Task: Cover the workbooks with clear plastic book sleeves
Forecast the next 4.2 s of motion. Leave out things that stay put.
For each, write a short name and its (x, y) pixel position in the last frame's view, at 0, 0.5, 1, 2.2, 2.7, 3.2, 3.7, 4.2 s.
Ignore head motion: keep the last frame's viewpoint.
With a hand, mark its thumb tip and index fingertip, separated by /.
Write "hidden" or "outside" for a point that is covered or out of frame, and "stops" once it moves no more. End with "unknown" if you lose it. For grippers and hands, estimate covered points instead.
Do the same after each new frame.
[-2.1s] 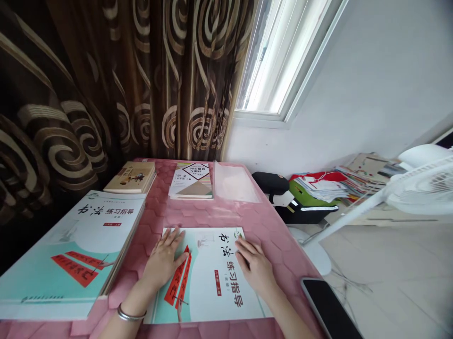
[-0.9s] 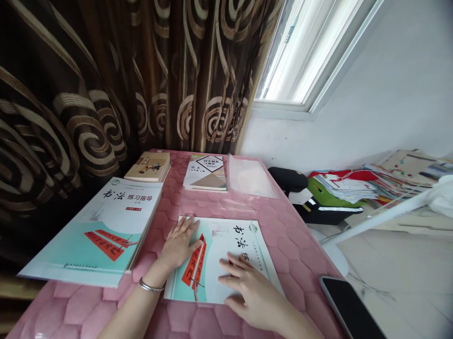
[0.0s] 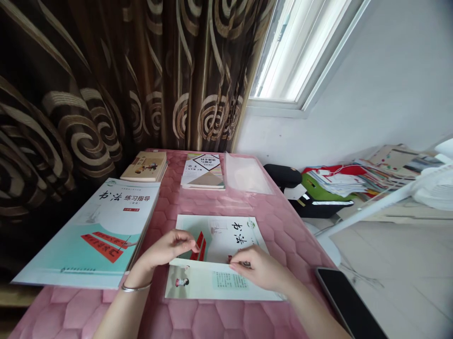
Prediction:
teal and white calligraphy workbook: (218, 254) (219, 253) (220, 254) (227, 254) (227, 250) (230, 246) (228, 249) (223, 253)
left hand: (199, 244)/(197, 254) (204, 315)/(211, 290) (200, 294)/(207, 280) (186, 220)/(183, 229) (184, 224)/(182, 223) (185, 185)/(181, 186) (184, 203)/(181, 196) (186, 216)/(180, 206)
right hand: (231, 264)/(238, 280) (232, 296)/(225, 295) (230, 296)/(224, 291) unknown

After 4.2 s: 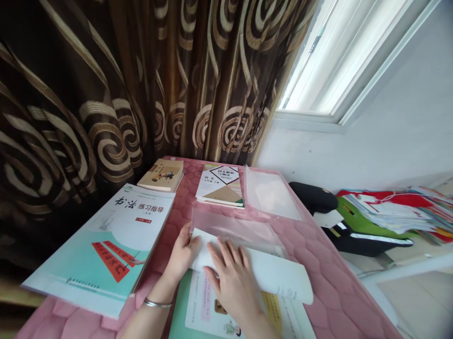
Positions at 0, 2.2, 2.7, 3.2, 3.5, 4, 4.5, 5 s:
teal and white calligraphy workbook: (242, 292) (241, 292) (241, 292) (239, 290) (243, 288) stops
clear plastic book sleeve: (236, 233) (239, 223) (241, 223) (233, 222) (241, 224) (244, 218) (247, 224) (255, 222)
left hand: (201, 235)/(194, 221) (198, 237)/(192, 231) (199, 237)/(193, 232) unknown
right hand: (207, 265)/(208, 245) (279, 244)/(278, 233) (281, 245)/(278, 238) (288, 246)/(292, 259) (295, 249)/(296, 260) (299, 247)/(292, 252) (298, 246)/(296, 244) (273, 273)/(264, 259)

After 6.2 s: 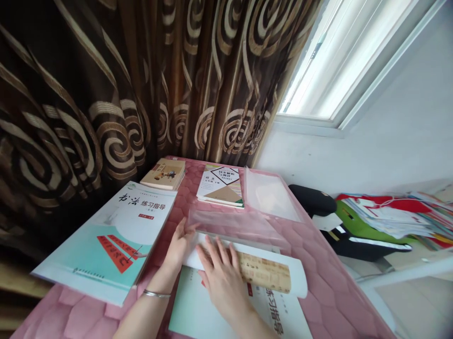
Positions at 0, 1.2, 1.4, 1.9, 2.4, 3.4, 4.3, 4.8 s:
clear plastic book sleeve: (237, 227) (234, 230) (235, 228) (236, 227) (231, 224) (235, 218) (237, 215) (240, 216)
left hand: (195, 229)/(188, 217) (197, 234)/(194, 221) (198, 234)/(196, 221) (201, 234)/(199, 224) (199, 230)/(196, 230) stops
right hand: (202, 268)/(197, 247) (200, 265)/(198, 244) (198, 266)/(198, 245) (197, 264)/(200, 243) (230, 252)/(226, 241) unknown

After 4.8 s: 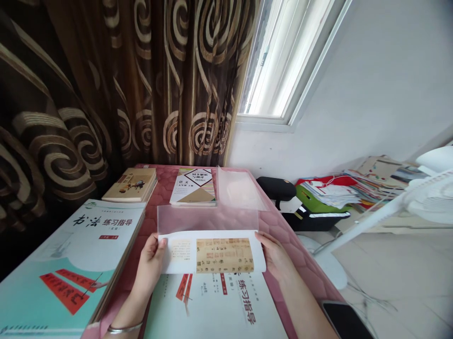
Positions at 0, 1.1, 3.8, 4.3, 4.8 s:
left hand: (169, 238)/(166, 242) (168, 238)/(166, 242) (169, 239)/(166, 232) (168, 239)/(167, 237) (168, 239)/(166, 242)

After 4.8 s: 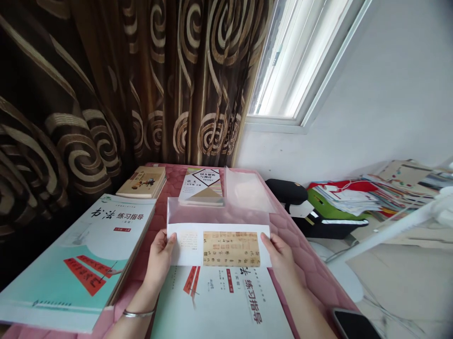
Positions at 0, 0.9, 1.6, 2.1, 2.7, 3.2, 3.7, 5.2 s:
teal and white calligraphy workbook: (221, 276) (221, 272) (220, 271) (221, 268) (219, 267) (219, 266) (220, 265) (218, 262)

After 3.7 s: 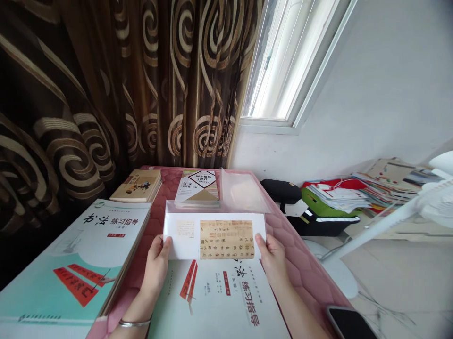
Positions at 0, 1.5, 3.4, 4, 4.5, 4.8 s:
teal and white calligraphy workbook: (216, 268) (214, 265) (214, 261) (217, 264) (212, 260) (204, 275)
clear plastic book sleeve: (214, 211) (214, 213) (213, 211) (217, 210) (212, 204) (206, 224)
left hand: (172, 237)/(171, 244) (170, 237)/(170, 248) (172, 237)/(169, 247) (184, 253)/(182, 242) (216, 326)/(224, 311) unknown
right hand: (255, 235)/(255, 244) (254, 237)/(251, 238) (260, 238)/(253, 234) (254, 231)/(250, 234) (248, 216)/(245, 217) (241, 231)/(240, 237)

